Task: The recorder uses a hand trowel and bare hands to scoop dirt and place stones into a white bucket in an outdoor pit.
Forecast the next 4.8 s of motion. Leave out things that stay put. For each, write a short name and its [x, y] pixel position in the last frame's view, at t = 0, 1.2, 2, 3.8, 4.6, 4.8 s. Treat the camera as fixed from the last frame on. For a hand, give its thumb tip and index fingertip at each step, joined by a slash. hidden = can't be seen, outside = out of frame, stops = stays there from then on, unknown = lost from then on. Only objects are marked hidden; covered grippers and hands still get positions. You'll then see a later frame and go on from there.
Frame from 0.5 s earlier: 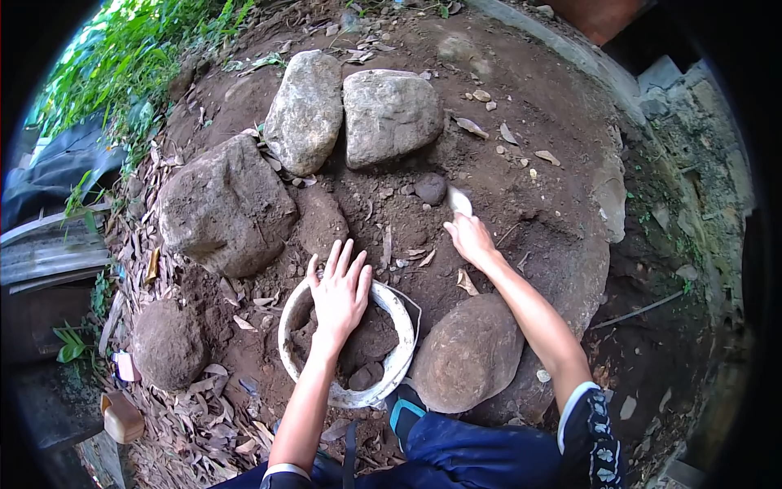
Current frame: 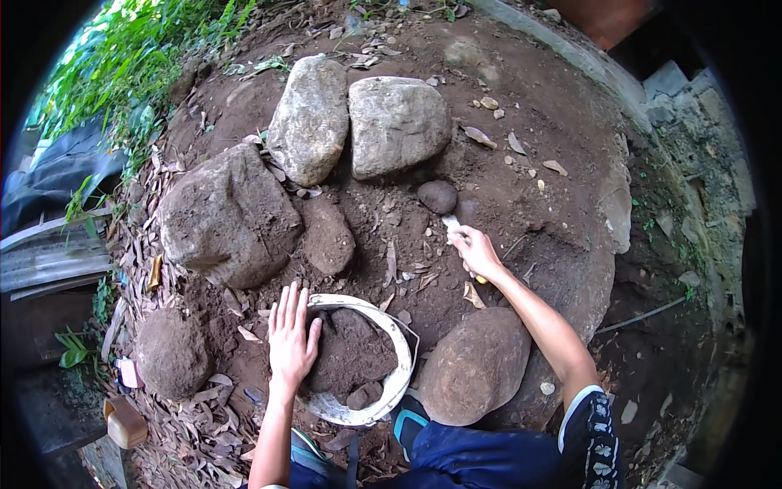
metal hand trowel: [451, 224] [405, 282] [447, 222] [394, 328] [432, 248] [432, 257]
round dark stone: [437, 197] [347, 326] stops
angular brown stone: hidden hidden [416, 224] [362, 353] [366, 388] [366, 388]
left hand: [319, 320]/[304, 288] [298, 322]/[295, 290] [334, 328]/[315, 287] [286, 311]/[297, 288] [344, 337]/[328, 292] [341, 339]/[324, 295]
right hand: [451, 237]/[452, 236] [436, 320]/[444, 288] [453, 243]/[460, 235] [420, 359]/[425, 335] [447, 265]/[449, 250] [451, 276]/[456, 269]

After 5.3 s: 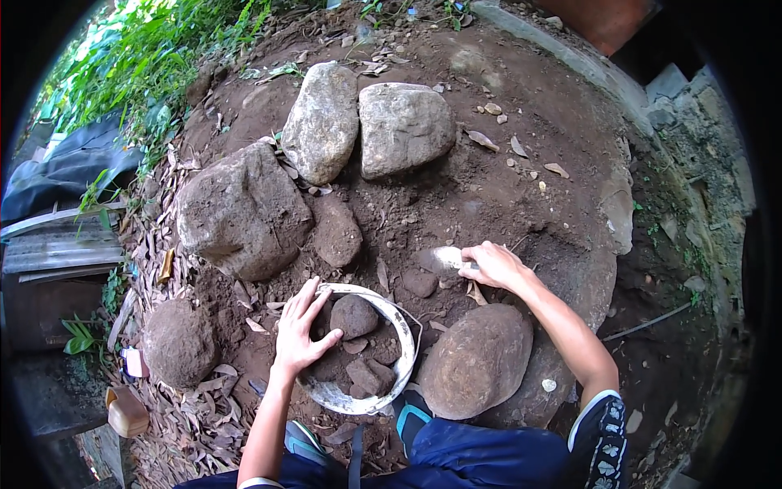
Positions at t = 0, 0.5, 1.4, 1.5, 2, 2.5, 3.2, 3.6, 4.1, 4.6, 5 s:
metal hand trowel: [445, 259] [477, 238] [461, 237] [490, 213] [453, 194] [437, 203] [443, 202] [424, 206] [411, 242] [408, 267] [422, 258]
oval dirt-covered stone: hidden hidden hidden hidden hidden hidden [396, 208] [398, 207] [385, 248] [384, 271] [393, 258]
right hand: [463, 276]/[466, 261] [485, 261]/[486, 248] [477, 266]/[481, 255] [499, 247]/[502, 231] [465, 222]/[466, 212] [453, 236]/[454, 226] [458, 228]/[461, 220] [432, 231]/[433, 217] [428, 264]/[426, 247] [421, 284]/[424, 275] [447, 290]/[448, 275]

